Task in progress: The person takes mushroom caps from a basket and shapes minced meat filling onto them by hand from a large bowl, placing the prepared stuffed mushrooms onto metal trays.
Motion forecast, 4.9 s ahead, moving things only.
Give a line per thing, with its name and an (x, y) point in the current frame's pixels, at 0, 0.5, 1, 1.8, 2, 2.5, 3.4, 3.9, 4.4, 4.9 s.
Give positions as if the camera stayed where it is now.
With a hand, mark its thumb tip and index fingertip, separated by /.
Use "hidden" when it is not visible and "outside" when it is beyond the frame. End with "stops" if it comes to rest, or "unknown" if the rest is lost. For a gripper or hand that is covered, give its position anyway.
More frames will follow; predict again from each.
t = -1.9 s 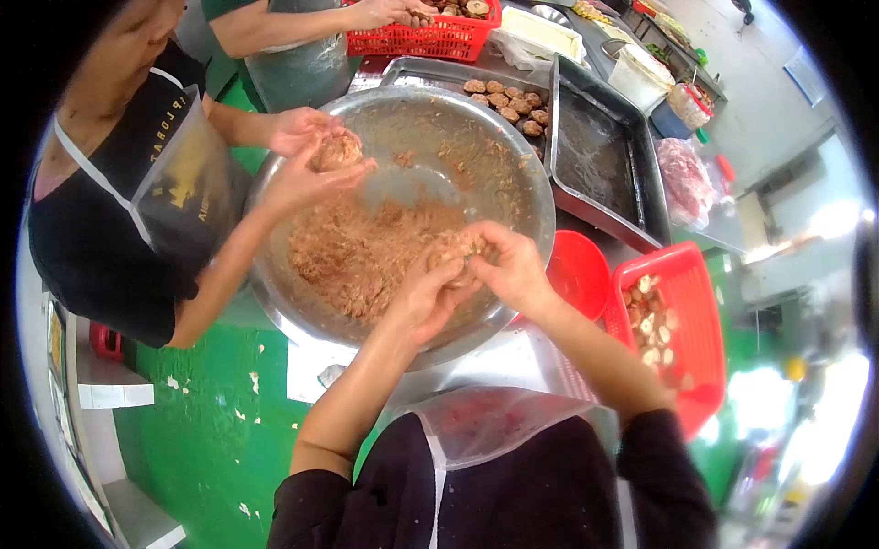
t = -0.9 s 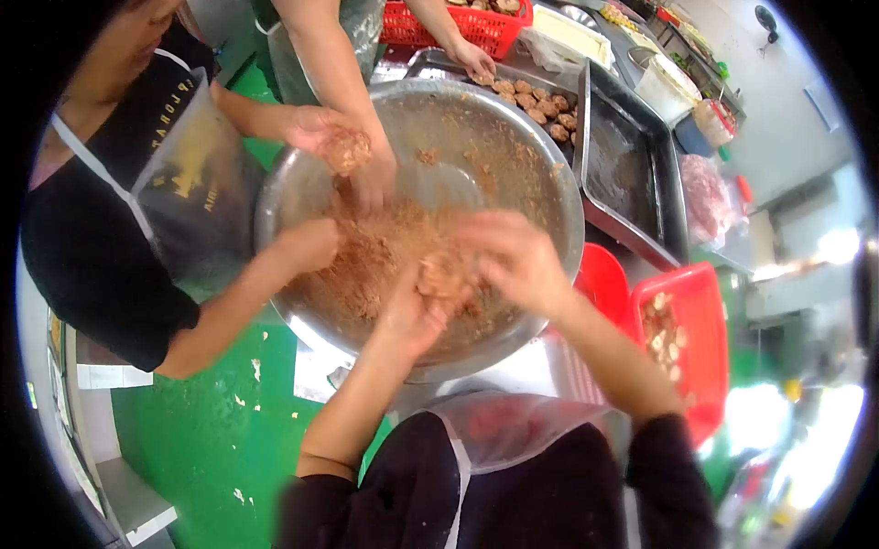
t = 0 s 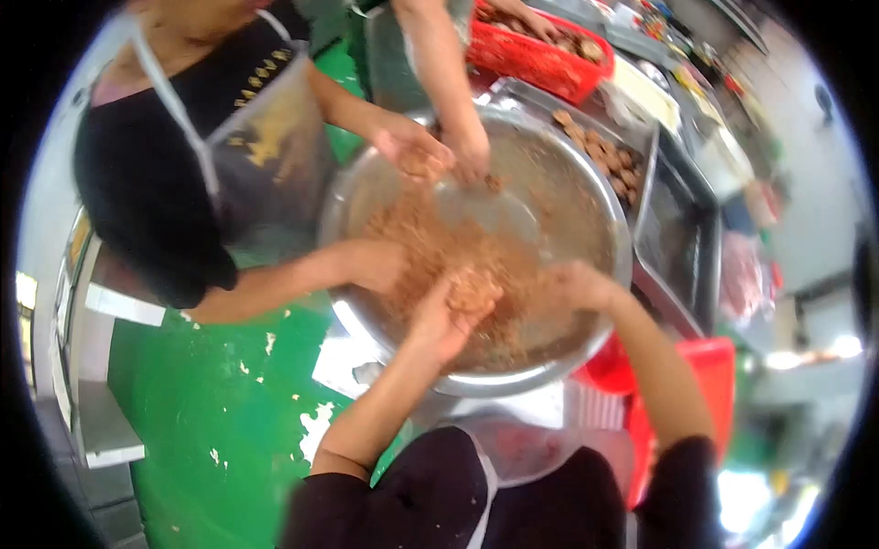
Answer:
mushroom cap stuffed with minced meat: (471, 291) (499, 293) (506, 304) (510, 309) (514, 313) (530, 329) (574, 351) (637, 328) (650, 260) (604, 182)
left hand: (450, 272)/(473, 267) (471, 267)/(499, 266) (497, 293)/(502, 279) (474, 277)/(517, 282) (484, 286)/(526, 288) (523, 305)/(555, 302) (563, 317)/(588, 318) (625, 296)/(644, 306) (645, 234)/(657, 247) (620, 176)/(617, 179)
right hand: (546, 291)/(538, 297) (538, 302)/(531, 290) (536, 301)/(522, 286) (518, 312)/(515, 289) (516, 313)/(518, 291) (527, 306)/(525, 274) (587, 345)/(588, 309) (681, 309)/(660, 284) (699, 279)/(711, 246) (730, 313)/(726, 308)

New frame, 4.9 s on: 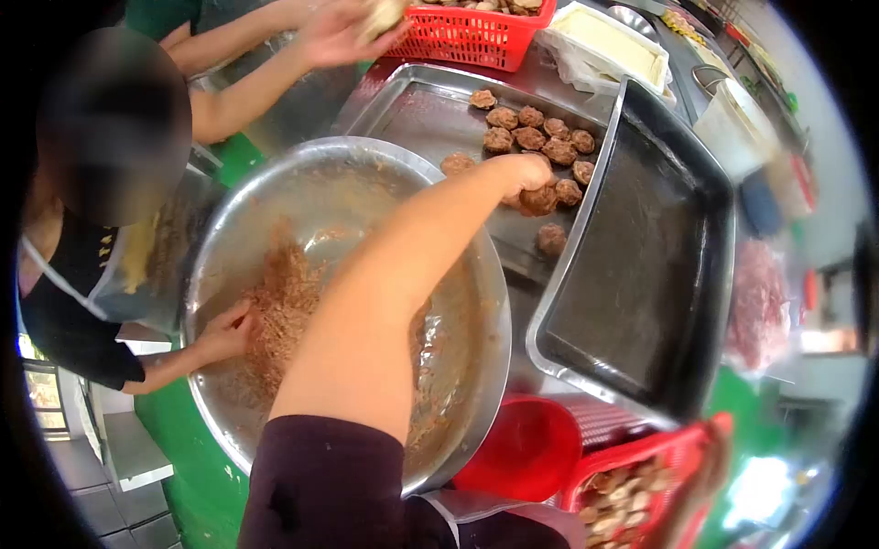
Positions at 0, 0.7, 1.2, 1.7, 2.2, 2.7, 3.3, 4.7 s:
left hand: (556, 184)/(554, 188) (559, 168)/(556, 161) (665, 231)/(670, 201) outside outside/(595, 543) outside outside outside
right hand: (716, 443)/(714, 427) (706, 488)/(704, 479) outside/(640, 541) outside (623, 511)/(625, 497) (627, 548)/(641, 537) (621, 540)/(640, 531) outside

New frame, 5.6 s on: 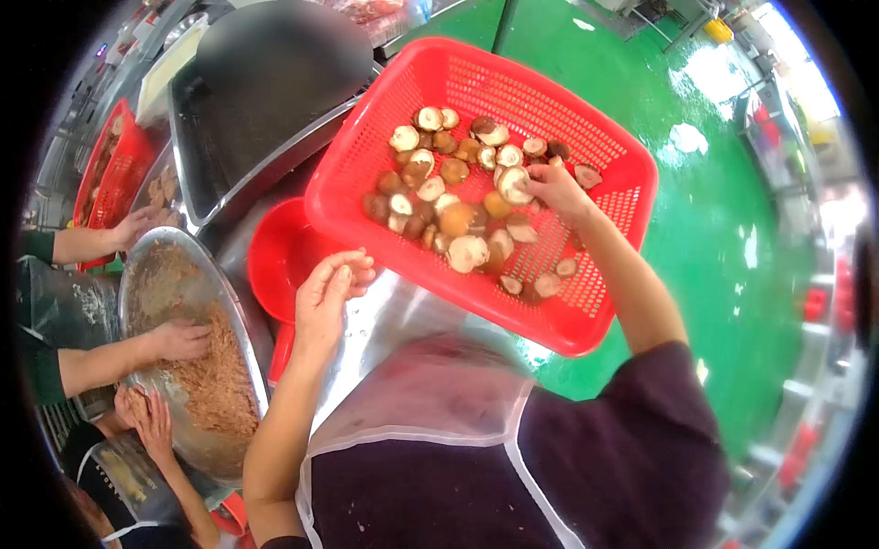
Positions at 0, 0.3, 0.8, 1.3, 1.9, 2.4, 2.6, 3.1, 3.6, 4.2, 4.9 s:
mushroom cap stuffed with minced meat: (514, 185) (416, 252) (204, 452) (205, 451) (200, 429) (192, 439) (187, 449) (198, 456) (203, 448) (195, 443) (205, 443)
left hand: (346, 267)/(360, 256) (343, 294)/(359, 274) (192, 453)/(192, 443) (196, 455)/(194, 443) (190, 424)/(189, 409) (185, 438)/(182, 417) (188, 447)/(182, 425) (188, 461)/(188, 445) (197, 456)/(190, 439) (191, 448)/(183, 426) (190, 453)/(193, 421)
right hand: (518, 185)/(515, 186) (427, 253)/(417, 248) (210, 410)/(205, 409) (258, 333)/(255, 334) (201, 431)/(191, 429) (198, 443)/(176, 437) (191, 453)/(175, 453) (214, 393)/(212, 396) (223, 387)/(221, 386) (181, 455)/(165, 451) (180, 452)/(157, 442)

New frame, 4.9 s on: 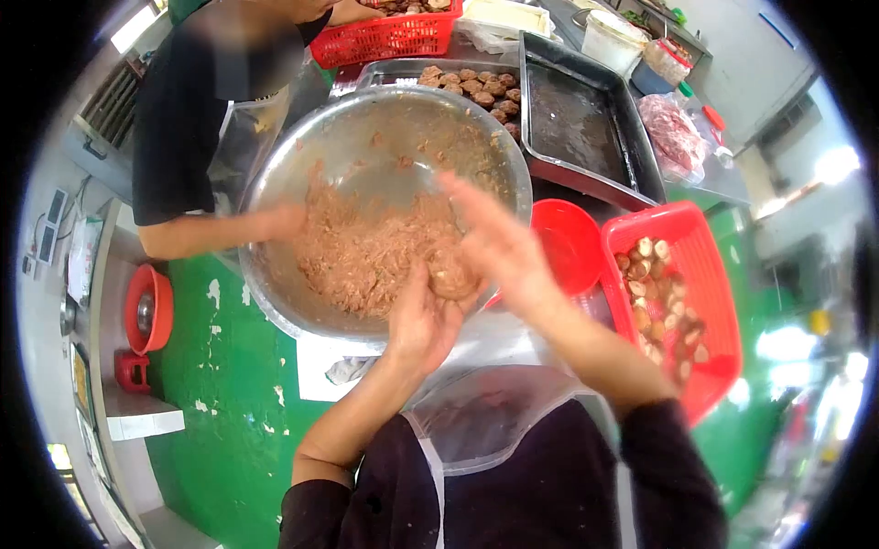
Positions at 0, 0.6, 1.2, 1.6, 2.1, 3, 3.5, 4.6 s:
mushroom cap stuffed with minced meat: (452, 272) (512, 273) (551, 239) (565, 209) (541, 163) (435, 143) hidden hidden
left hand: (412, 258)/(459, 244) (481, 249)/(519, 243) (526, 212)/(553, 210) (535, 183)/(563, 187) (519, 135)/(537, 146) (429, 145)/(432, 149) (489, 111)/(486, 109) (633, 243)/(637, 231)
right hand: (456, 248)/(440, 209) (517, 253)/(505, 221) (549, 192)/(529, 177) (599, 152)/(572, 140) (572, 130)/(555, 108) (670, 187)/(663, 185) (730, 244)/(727, 235) (677, 322)/(674, 324)

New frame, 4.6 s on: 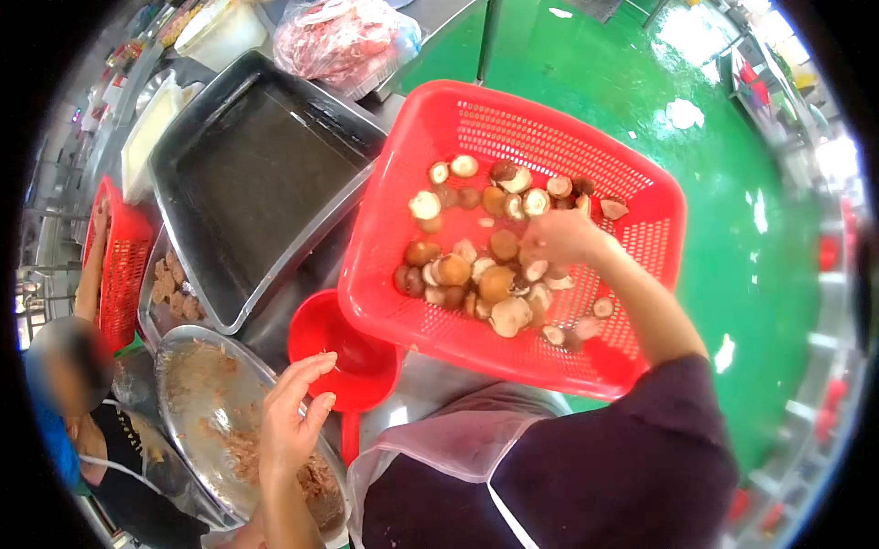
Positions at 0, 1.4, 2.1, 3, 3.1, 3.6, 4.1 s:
mushroom cap stuffed with minced meat: (511, 317) (511, 317) (511, 317) (511, 317) (511, 317) (398, 387) (283, 504)
left hand: (336, 396)/(330, 363) (365, 387)/(371, 361) (354, 426)/(354, 403) (365, 477)/(367, 455) (368, 480)/(372, 462) (329, 457)/(366, 430) (274, 525)/(265, 515)
right hand: (537, 252)/(537, 252) (521, 271)/(522, 266) (592, 269)/(591, 259) (536, 282)/(532, 260) (537, 286)/(534, 266) (409, 448)/(381, 459) (301, 475)/(298, 472)

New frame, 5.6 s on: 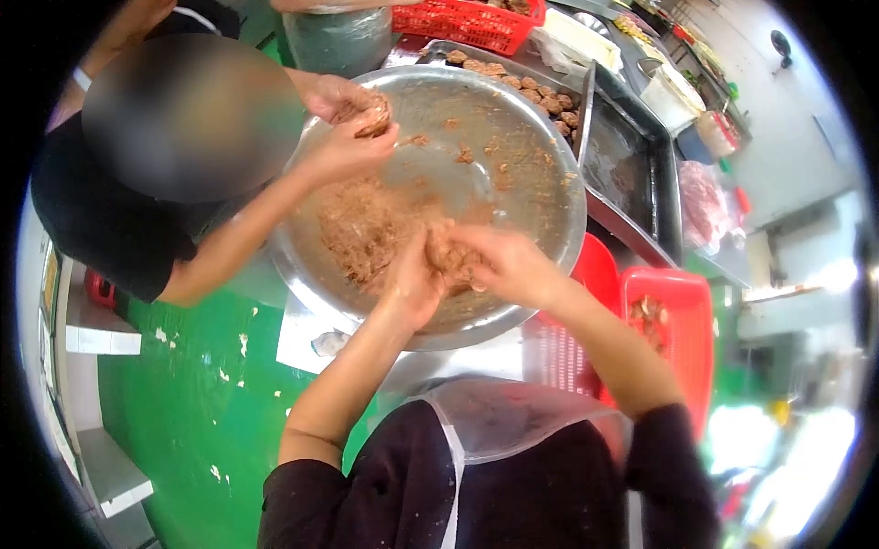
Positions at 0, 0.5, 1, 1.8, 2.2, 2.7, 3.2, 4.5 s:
mushroom cap stuffed with minced meat: (449, 253) (485, 264) (492, 252) (499, 260) (508, 276) (504, 274) (502, 278) (499, 287)
left hand: (416, 225)/(449, 224) (470, 231)/(498, 232) (470, 227)/(496, 229) (480, 227)/(514, 229) (503, 241)/(530, 241) (504, 250)/(535, 249) (500, 253)/(536, 251) (498, 251)/(538, 258)
right hand: (475, 261)/(454, 228) (504, 257)/(494, 236) (509, 241)/(507, 217) (525, 258)/(527, 221) (521, 266)/(519, 234) (532, 246)/(525, 207) (615, 214)/(584, 187) (612, 248)/(593, 212)

